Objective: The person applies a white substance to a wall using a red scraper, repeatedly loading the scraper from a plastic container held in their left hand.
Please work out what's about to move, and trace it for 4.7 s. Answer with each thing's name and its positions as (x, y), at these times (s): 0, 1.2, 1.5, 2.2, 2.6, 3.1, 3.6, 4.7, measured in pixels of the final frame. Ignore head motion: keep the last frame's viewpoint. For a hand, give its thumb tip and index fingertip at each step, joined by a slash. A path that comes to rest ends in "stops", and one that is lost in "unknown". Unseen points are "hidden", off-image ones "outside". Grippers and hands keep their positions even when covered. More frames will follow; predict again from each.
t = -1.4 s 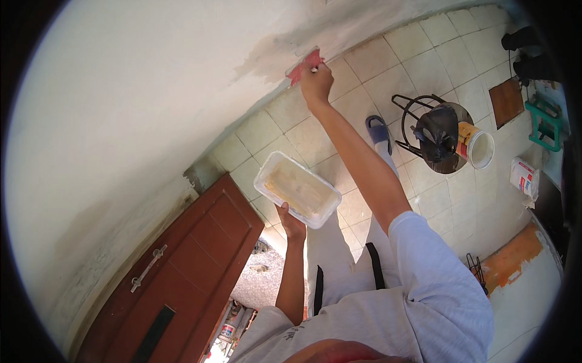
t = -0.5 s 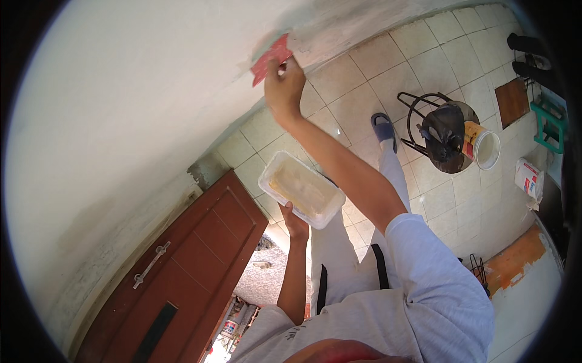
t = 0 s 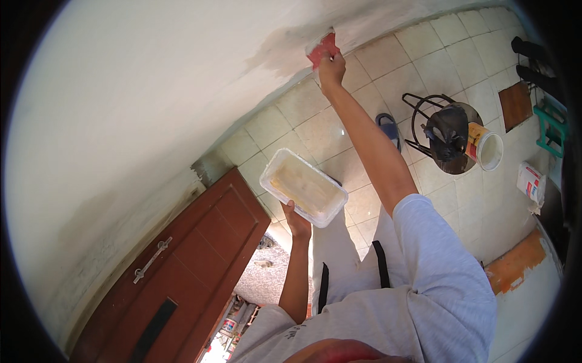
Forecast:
red plastic scraper: (322, 47) (238, 299) (234, 274) (267, 272) (303, 309) (414, 266) (371, 101) (309, 53)
clear rectangular plastic container: (304, 187) (237, 260) (241, 273) (282, 255) (270, 236) (301, 203) (322, 222) (317, 219)
left hand: (291, 202)/(286, 186) (255, 291)/(200, 246) (263, 303)/(203, 255) (282, 281)/(232, 236) (264, 264)/(230, 221) (281, 237)/(269, 198) (306, 247)/(302, 223) (302, 235)/(309, 219)
right hand: (326, 50)/(326, 49) (260, 313)/(261, 298) (252, 287)/(254, 273) (278, 286)/(281, 268) (320, 321)/(316, 294) (453, 267)/(440, 234) (383, 100)/(380, 96) (309, 52)/(310, 48)

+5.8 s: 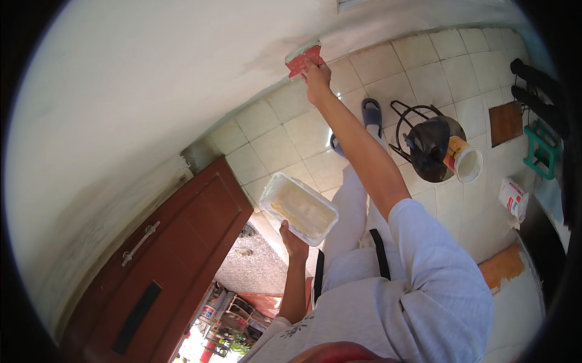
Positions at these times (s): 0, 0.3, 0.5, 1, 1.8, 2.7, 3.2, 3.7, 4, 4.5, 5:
red plastic scraper: (304, 59) (289, 58) (295, 45) (292, 34) (275, 59) (329, 57) (247, 67) (309, 80) (267, 66) (307, 66) (252, 84)
right hand: (305, 58)/(307, 56) (294, 56)/(295, 53) (311, 39)/(307, 39) (309, 26)/(303, 29) (282, 58)/(281, 59) (333, 59)/(333, 59) (250, 71)/(248, 69) (314, 79)/(311, 80) (267, 68)/(267, 66) (310, 69)/(307, 72) (261, 90)/(259, 84)

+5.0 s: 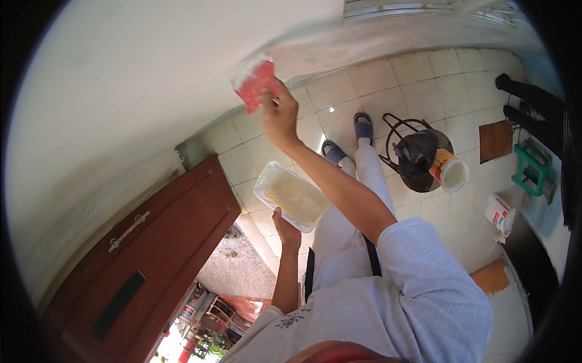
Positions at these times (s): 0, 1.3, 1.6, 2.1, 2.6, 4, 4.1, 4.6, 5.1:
red plastic scraper: (256, 83) (344, 52) (319, 54) (335, 118) (387, 243) (248, 262) (246, 279) (264, 277) (286, 236)
clear rectangular plastic container: (292, 197) (305, 202) (303, 201) (285, 191) (340, 211) (240, 214) (250, 216) (272, 233) (287, 238)
left hand: (278, 208)/(285, 196) (291, 212)/(295, 201) (288, 212)/(293, 201) (268, 211)/(265, 189) (338, 257)/(276, 188) (231, 238)/(209, 193) (232, 237)/(213, 189) (254, 251)/(230, 194) (276, 261)/(245, 201)
right hand: (264, 89)/(263, 84) (346, 54)/(346, 49) (319, 56)/(318, 51) (359, 125)/(352, 114) (400, 263)/(406, 243) (261, 278)/(269, 267) (266, 301)/(275, 292) (274, 292)/(280, 283) (290, 248)/(301, 237)

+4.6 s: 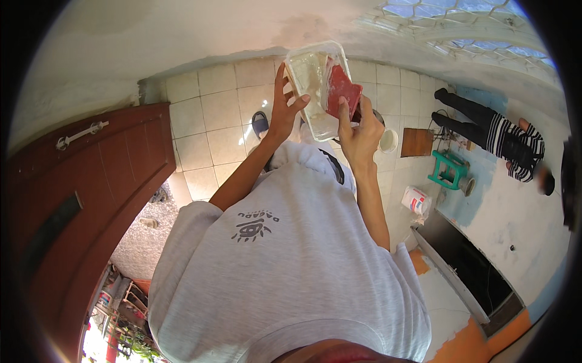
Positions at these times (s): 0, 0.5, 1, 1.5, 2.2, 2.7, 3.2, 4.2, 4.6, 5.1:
red plastic scraper: (341, 90) (336, 87) (329, 90) (325, 92) (302, 87) (296, 91) (334, 93) (352, 77) (330, 57) (341, 52)
clear rectangular plastic container: (319, 89) (329, 94) (329, 92) (335, 94) (308, 92) (300, 93) (295, 84) (286, 112) (285, 128) (276, 127)
left hand: (307, 96)/(282, 66) (323, 105)/(294, 73) (322, 104)/(296, 71) (325, 105)/(299, 69) (296, 106)/(281, 73) (287, 103)/(275, 72) (283, 92)/(269, 65) (273, 107)/(274, 105) (280, 127)/(275, 127) (269, 125)/(266, 126)
right hand: (345, 102)/(351, 93) (339, 92)/(342, 91) (331, 101)/(336, 101) (329, 101)/(333, 104) (308, 99)/(313, 97) (301, 100)/(308, 95) (341, 99)/(345, 95) (355, 83)/(352, 79) (330, 57)/(330, 57) (340, 51)/(340, 50)

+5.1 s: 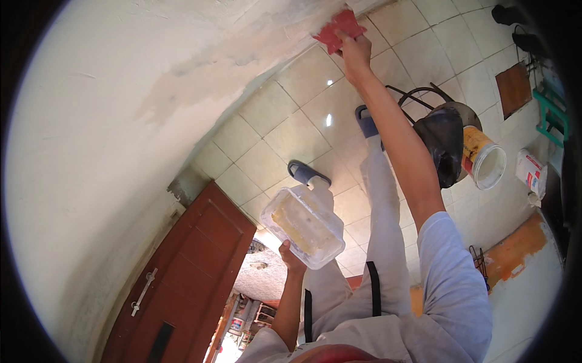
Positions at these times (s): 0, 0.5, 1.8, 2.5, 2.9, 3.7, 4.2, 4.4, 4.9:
red plastic scraper: (338, 30) (312, 35) (313, 47) (286, 39) (307, 19) (311, 31) (324, 38) (313, 17) (343, 43)
clear rectangular plastic container: (303, 226) (294, 229) (286, 235) (286, 236) (293, 234) (283, 232) (288, 227) (288, 227) (283, 224)
left hand: (287, 242)/(293, 224) (280, 245)/(285, 227) (271, 252)/(279, 231) (270, 255)/(276, 231) (277, 251)/(284, 229) (267, 249)/(275, 228) (269, 245)/(278, 222) (270, 245)/(278, 224) (265, 241)/(274, 219)
right hand: (335, 31)/(335, 28) (311, 37)/(314, 35) (315, 49)/(319, 45) (289, 44)/(291, 37) (311, 15)/(309, 17) (309, 35)/(313, 29) (333, 31)/(330, 31) (316, 14)/(312, 14) (340, 42)/(342, 40)

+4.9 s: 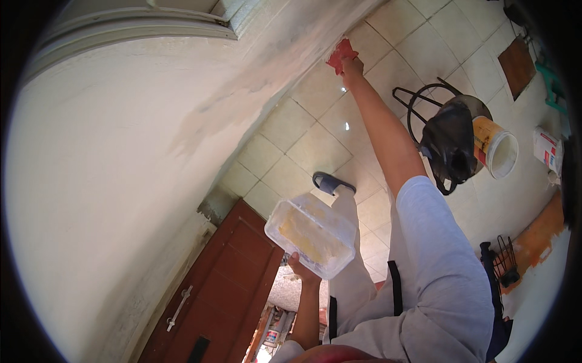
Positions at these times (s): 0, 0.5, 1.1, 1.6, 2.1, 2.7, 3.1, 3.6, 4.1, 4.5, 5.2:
red plastic scraper: (342, 54) (318, 47) (290, 46) (313, 51) (284, 92) (328, 45) (254, 85) (273, 53) (297, 55) (256, 96) (299, 71)
clear rectangular plastic container: (310, 236) (311, 238) (306, 246) (308, 246) (305, 249) (308, 246) (307, 249) stops
left hand: (294, 254)/(302, 232) (297, 255)/(302, 235) (290, 265)/(297, 241) stops
right hand: (338, 55)/(340, 52) (319, 50)/(320, 44) (290, 47)/(287, 50) (310, 58)/(309, 60) (284, 92)/(284, 92) (324, 54)/(321, 50) (253, 91)/(256, 81) (280, 42)/(274, 46) (298, 62)/(298, 57) (267, 103)/(264, 94) (302, 71)/(300, 71)

